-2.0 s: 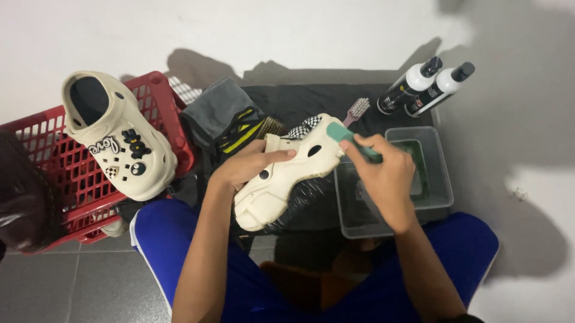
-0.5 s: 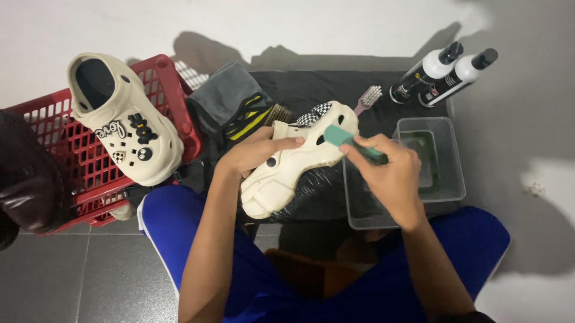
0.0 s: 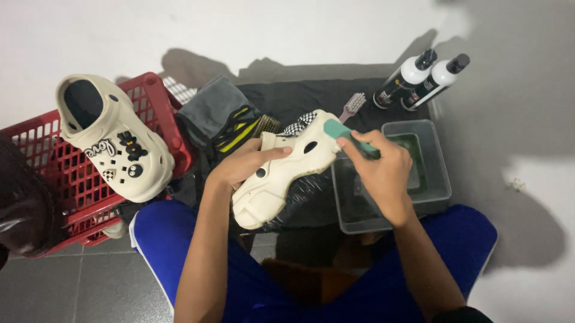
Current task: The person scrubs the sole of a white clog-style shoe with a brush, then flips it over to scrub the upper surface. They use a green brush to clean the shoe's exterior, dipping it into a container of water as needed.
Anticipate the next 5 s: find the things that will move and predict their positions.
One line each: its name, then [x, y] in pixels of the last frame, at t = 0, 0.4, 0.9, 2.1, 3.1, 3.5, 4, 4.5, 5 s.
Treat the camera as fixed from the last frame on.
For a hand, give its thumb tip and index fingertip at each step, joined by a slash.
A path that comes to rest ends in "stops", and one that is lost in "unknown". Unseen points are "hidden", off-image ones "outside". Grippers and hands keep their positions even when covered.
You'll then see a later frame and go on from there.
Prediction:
cream clog with checkered bow: [285, 166] [289, 167] [289, 164] [291, 161] [289, 158] stops
green scrub brush: [352, 140] [343, 154] [354, 142] [373, 166] [363, 160] [380, 142] [335, 161] [348, 148] [315, 171]
left hand: [288, 151]/[284, 154] [290, 151]/[286, 153] [291, 149]/[288, 152] [294, 146]/[287, 150] [290, 143]/[284, 144] stops
right hand: [338, 146]/[350, 141] [332, 158]/[344, 152] [344, 146]/[356, 142] [368, 167]/[375, 162] [357, 162]/[365, 158] [376, 141]/[383, 142] [331, 165]/[337, 159] [343, 152]/[351, 148] [306, 177]/[314, 170]

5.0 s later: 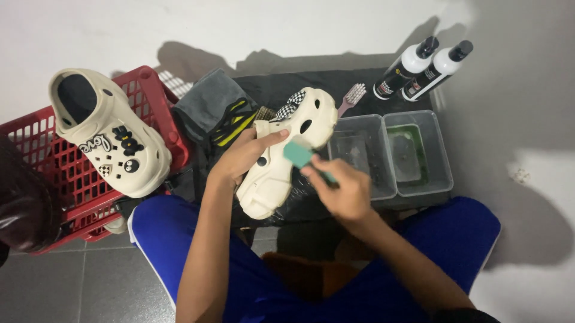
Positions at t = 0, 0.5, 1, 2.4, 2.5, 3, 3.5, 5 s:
green scrub brush: [312, 164] [316, 164] [316, 172] [316, 173] [318, 167] [302, 178] [328, 145] [346, 138]
right hand: [303, 171]/[311, 163] [310, 168]/[317, 163] [312, 178]/[317, 172] [313, 177]/[318, 170] [314, 173]/[320, 166] [301, 183]/[305, 178] [321, 153]/[329, 148] [339, 144]/[346, 142]

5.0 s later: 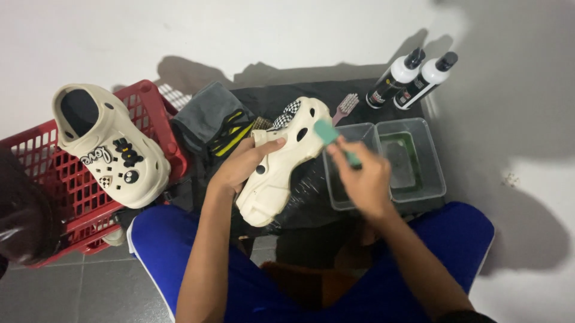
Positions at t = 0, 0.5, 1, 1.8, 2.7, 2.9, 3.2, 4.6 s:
green scrub brush: [338, 144] [304, 176] [324, 158] [337, 150] [330, 152] [352, 144] [358, 153] [317, 179]
right hand: [331, 150]/[338, 147] [297, 184]/[304, 178] [317, 165]/[322, 159] [335, 156]/[337, 152] [330, 159]/[330, 154] [352, 149]/[351, 144] [358, 156]/[359, 152] [318, 183]/[317, 179]

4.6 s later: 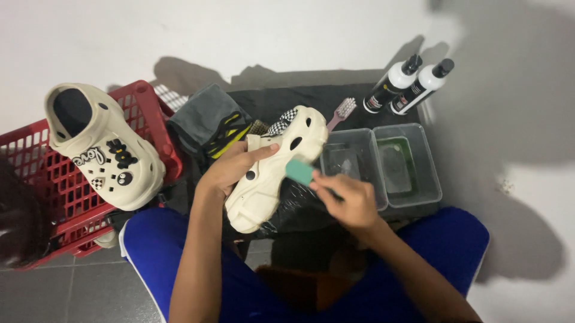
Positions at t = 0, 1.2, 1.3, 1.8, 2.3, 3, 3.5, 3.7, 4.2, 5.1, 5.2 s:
green scrub brush: [314, 180] [340, 141] [325, 163] [338, 144] [326, 160] [321, 166] [348, 130] [328, 154] [342, 131] [342, 131] [337, 139]
right hand: [315, 185]/[315, 181] [341, 145]/[338, 146] [327, 167]/[323, 169] [339, 148]/[335, 150] [327, 166]/[324, 166] [324, 170]/[321, 167] [350, 131]/[346, 132] [328, 157]/[327, 154] [340, 133]/[339, 132] [341, 132]/[340, 130] [334, 144]/[332, 142]

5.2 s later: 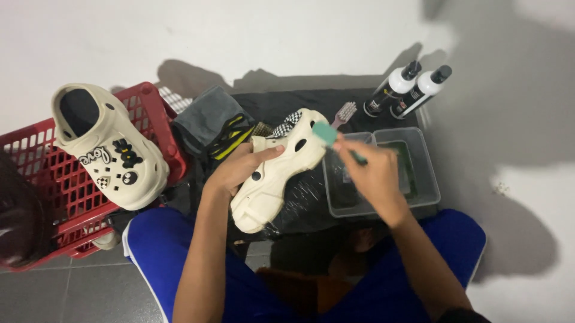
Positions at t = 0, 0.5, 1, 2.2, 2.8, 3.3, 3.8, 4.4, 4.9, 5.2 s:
green scrub brush: [339, 143] [336, 149] [339, 144] [314, 176] [345, 146] [328, 166] [325, 167] [310, 185] [316, 177] [301, 193]
right hand: [336, 147]/[334, 145] [335, 152]/[332, 152] [338, 149]/[335, 147] [310, 181]/[312, 176] [343, 149]/[344, 147] [326, 171]/[324, 169] [325, 173]/[324, 170] [308, 191]/[309, 186] [315, 183]/[313, 181] [302, 197]/[301, 194]

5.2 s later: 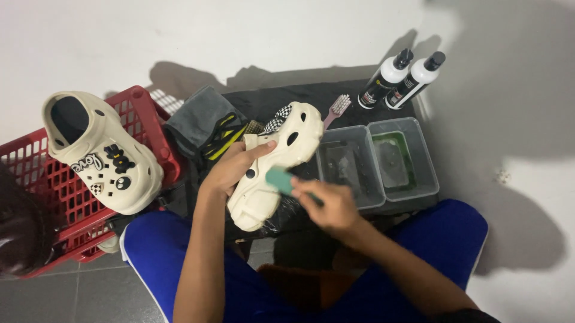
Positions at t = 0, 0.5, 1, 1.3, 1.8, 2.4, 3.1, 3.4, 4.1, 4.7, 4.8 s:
green scrub brush: [295, 188] [302, 174] [281, 192] [280, 195] [297, 169] [286, 187] [293, 181] [298, 177] [351, 156] [355, 148] [356, 142]
left hand: [274, 146]/[269, 154] [273, 147]/[269, 154] [272, 146]/[270, 152] [272, 146]/[270, 151] [270, 143]/[268, 153] [271, 143]/[269, 154] [272, 144]/[270, 155] [272, 144]/[270, 155] [270, 144]/[259, 166] [271, 146]/[258, 149] [272, 146]/[259, 148]
right hand: [296, 192]/[295, 188] [303, 179]/[301, 178] [282, 197]/[280, 191] [281, 199]/[279, 195] [298, 173]/[296, 169] [289, 191]/[288, 189] [296, 185]/[293, 183] [297, 181]/[296, 176] [349, 159]/[351, 157] [353, 146]/[354, 145] [356, 141]/[354, 136]

